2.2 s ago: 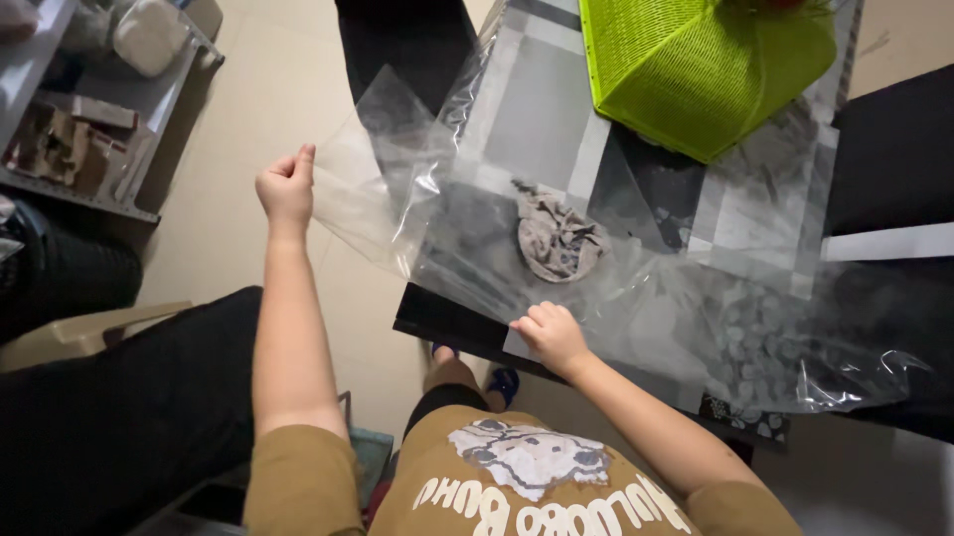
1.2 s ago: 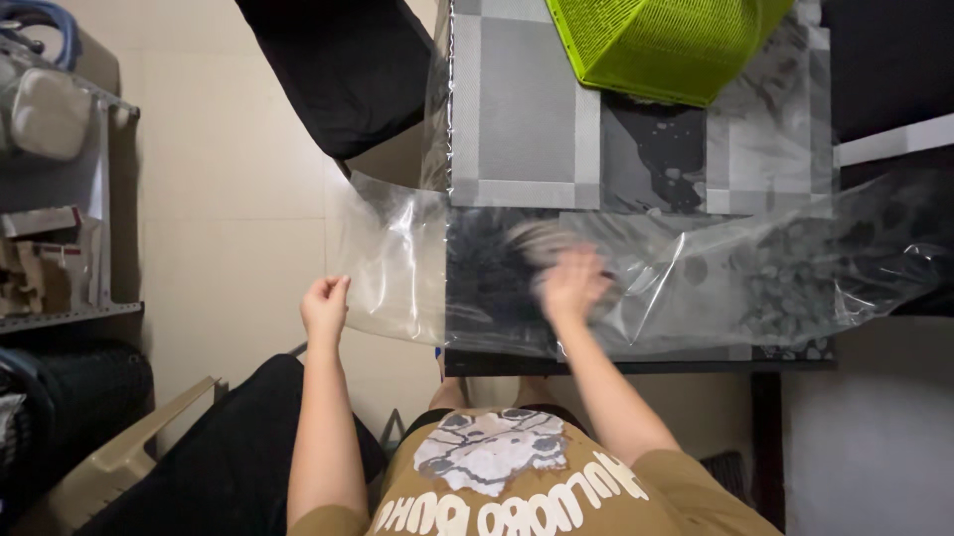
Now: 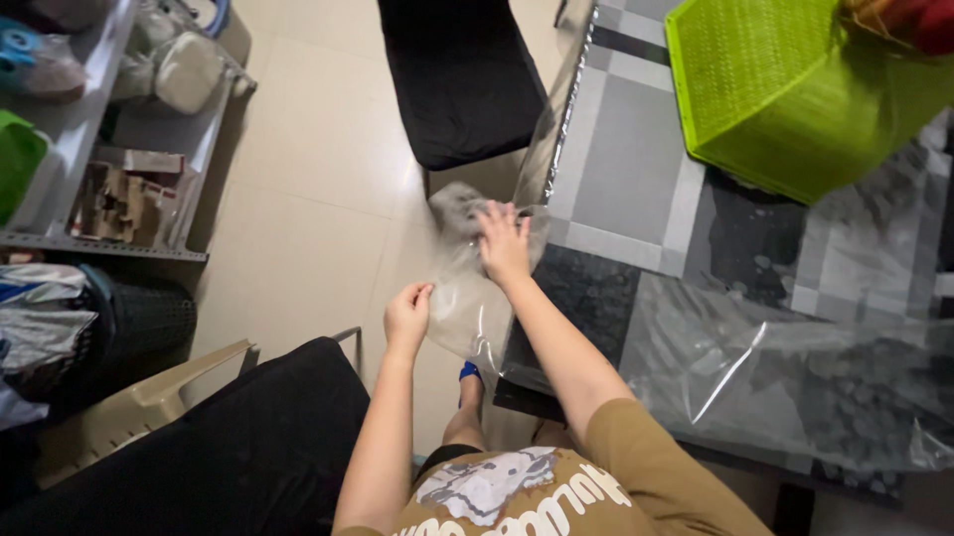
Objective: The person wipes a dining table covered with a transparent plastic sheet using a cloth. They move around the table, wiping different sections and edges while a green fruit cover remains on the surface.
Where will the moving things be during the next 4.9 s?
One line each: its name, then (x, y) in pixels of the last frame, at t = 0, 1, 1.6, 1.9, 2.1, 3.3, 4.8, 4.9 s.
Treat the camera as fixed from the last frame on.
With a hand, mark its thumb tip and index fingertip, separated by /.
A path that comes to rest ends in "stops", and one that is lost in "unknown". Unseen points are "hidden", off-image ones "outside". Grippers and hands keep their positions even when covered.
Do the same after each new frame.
grey wiping cloth: (467, 213) (601, 306) (751, 335) (834, 394) (819, 391) (794, 285) (768, 331) (852, 351)
transparent plastic table sheet: (693, 320) (718, 327) (718, 334) (748, 325) (763, 320) (711, 305) stops
left hand: (428, 291)/(427, 289) (477, 292)/(463, 265) (634, 304)/(649, 280) (728, 310)/(720, 296) (742, 287)/(721, 281) (642, 298)/(646, 270) stops
right hand: (477, 252)/(470, 226) (619, 330)/(611, 300) (735, 349)/(738, 326) (816, 406)/(835, 387) (792, 404)/(806, 385) (717, 302)/(727, 288) (709, 333)/(700, 308) (763, 338)/(791, 330)

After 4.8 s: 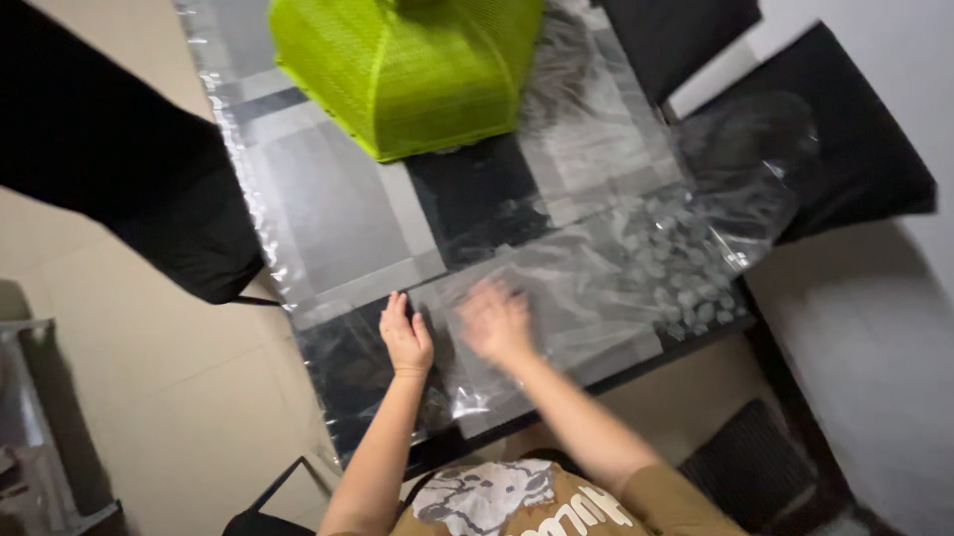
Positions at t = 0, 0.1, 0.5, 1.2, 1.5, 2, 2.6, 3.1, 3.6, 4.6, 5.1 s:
grey wiping cloth: (486, 302) (580, 257) (516, 313) (591, 247) (679, 211) (699, 196) (736, 154) (629, 188) (642, 132) (576, 245) (649, 238)
transparent plastic table sheet: (514, 275) (514, 275) (514, 275) (514, 275) (514, 275) (514, 275) (524, 226) (498, 249) stops
left hand: (419, 314)/(400, 294) (419, 312)/(402, 294) (479, 290)/(469, 267) (550, 297)/(540, 266) (550, 298)/(541, 266) (558, 270)/(547, 242) (590, 190)/(572, 201) (539, 261)/(527, 269) stops
right hand: (479, 315)/(470, 291) (543, 275)/(559, 253) (466, 358)/(464, 327) (581, 266)/(582, 244) (653, 206)/(653, 205) (673, 202)/(684, 186) (732, 173)/(745, 148) (626, 208)/(611, 187) (631, 148)/(626, 125) (584, 275)/(566, 258) (629, 271)/(614, 242)

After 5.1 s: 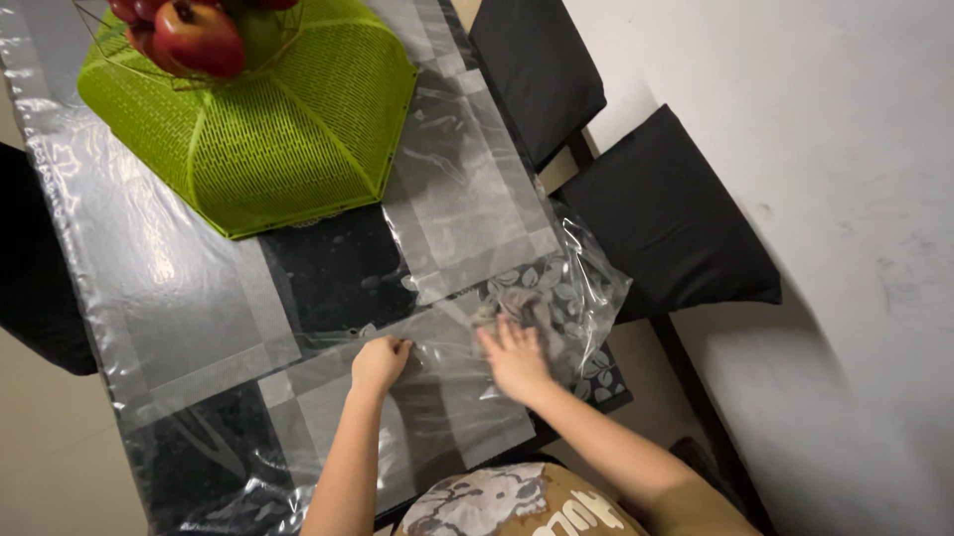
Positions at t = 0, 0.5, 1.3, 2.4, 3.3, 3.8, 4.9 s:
grey wiping cloth: (522, 317) (511, 226) (459, 315) (487, 253) (555, 324) (537, 353) (318, 373)
transparent plastic table sheet: (373, 320) (365, 321) (365, 327) (368, 326) (373, 327) (374, 345) (359, 366)
left hand: (409, 342)/(399, 349) (410, 342)/(400, 350) (410, 346)/(401, 353) (410, 345)/(402, 351) (409, 344)/(400, 352) (370, 383)/(349, 361) outside
right hand: (500, 353)/(487, 321) (477, 224)/(481, 207) (448, 342)/(426, 327) (478, 272)/(479, 239) (539, 342)/(550, 313) (524, 368)/(540, 349) (286, 381)/(285, 350)

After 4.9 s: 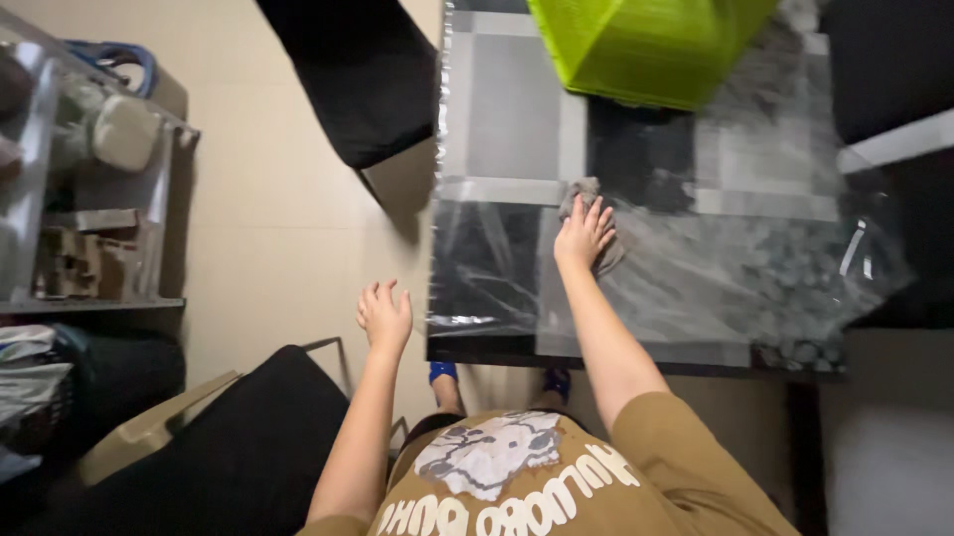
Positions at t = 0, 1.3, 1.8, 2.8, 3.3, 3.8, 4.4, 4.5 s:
grey wiping cloth: (592, 223) (624, 263) (650, 258) (627, 482) (568, 425) (518, 414) (576, 334) (606, 324)
transparent plastic table sheet: (634, 231) (634, 233) (625, 231) (626, 272) (610, 288) (619, 272) (625, 235) (625, 235)
left hand: (407, 295)/(393, 284) (466, 202)/(461, 193) (480, 281)/(479, 282) (556, 438)/(561, 396) (433, 430)/(431, 395) (456, 401)/(463, 367) (546, 355)/(552, 337) (560, 351)/(567, 329)
right hand: (562, 218)/(575, 193) (613, 262)/(673, 245) (655, 246)/(665, 253) (640, 467)/(657, 459) (575, 413)/(595, 388) (519, 406)/(532, 391) (553, 360)/(568, 331) (600, 350)/(618, 328)

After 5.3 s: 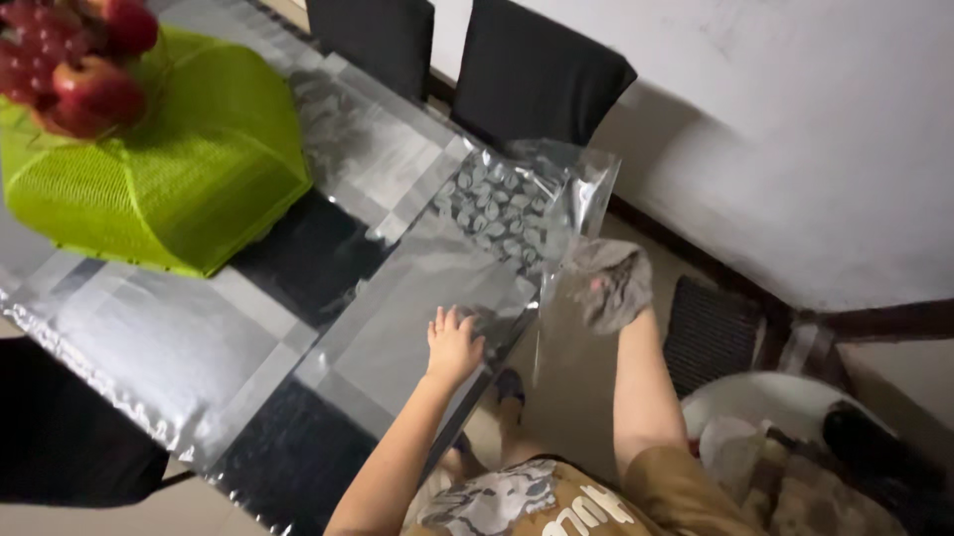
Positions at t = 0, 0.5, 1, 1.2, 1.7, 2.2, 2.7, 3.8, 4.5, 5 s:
grey wiping cloth: (611, 283) (606, 281) (674, 299) (649, 292) (596, 194) (547, 208) (470, 255) (331, 487) stops
transparent plastic table sheet: (365, 305) (381, 266) (395, 268) (382, 267) (366, 297) (366, 297) (366, 297) (365, 304) (361, 299) (344, 314)
left hand: (480, 339)/(472, 314) (554, 262)/(543, 247) (615, 263)/(612, 248) (610, 259)/(609, 238) (567, 244)/(568, 228) (509, 271)/(503, 251) (406, 379)/(383, 362) outside outside outside
right hand: (614, 247)/(587, 245) (600, 250)/(580, 252) (703, 272)/(683, 272) (683, 270)/(670, 277) (580, 227)/(592, 210) (530, 237)/(535, 229) (441, 273)/(438, 248) (339, 523)/(311, 526) stops

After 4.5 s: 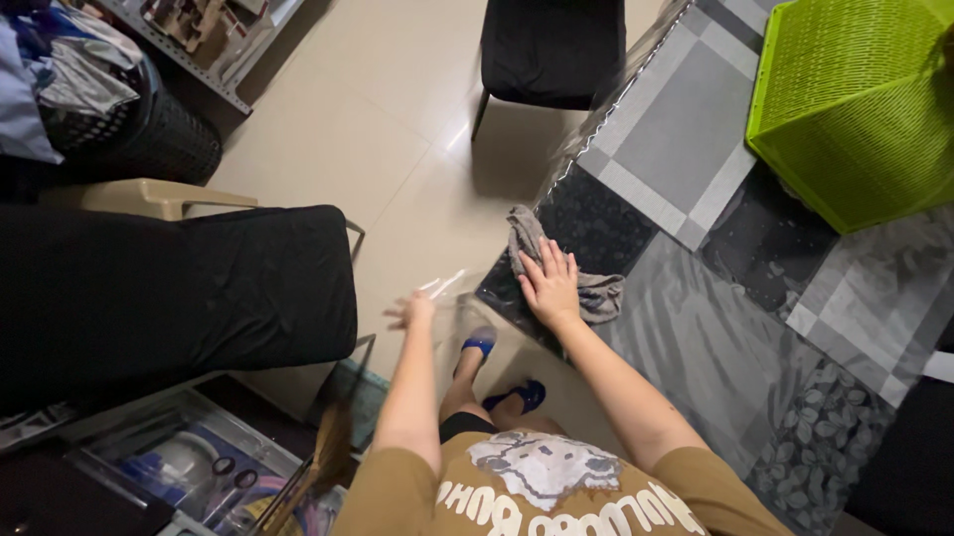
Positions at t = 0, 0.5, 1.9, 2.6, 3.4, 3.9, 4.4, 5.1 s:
grey wiping cloth: (558, 271) (557, 268) (570, 236) (565, 258) (728, 343) (869, 366) (744, 374) (619, 355)
transparent plastic table sheet: (693, 275) (702, 269) (704, 271) (724, 297) (724, 297) (724, 297) (724, 297) (709, 287)
left hand: (416, 283)/(395, 283) (369, 285)/(416, 286) (453, 289)/(428, 281) (520, 271)/(496, 250) (683, 335)/(692, 304) (737, 376)/(736, 346) (640, 333)/(638, 317) (524, 382)/(522, 382)
right hand: (522, 278)/(522, 253) (522, 276)/(523, 250) (557, 254)/(558, 228) (562, 279)/(571, 262) (704, 346)/(730, 331) (845, 362)/(878, 355) (709, 386)/(716, 359) (606, 381)/(592, 362)

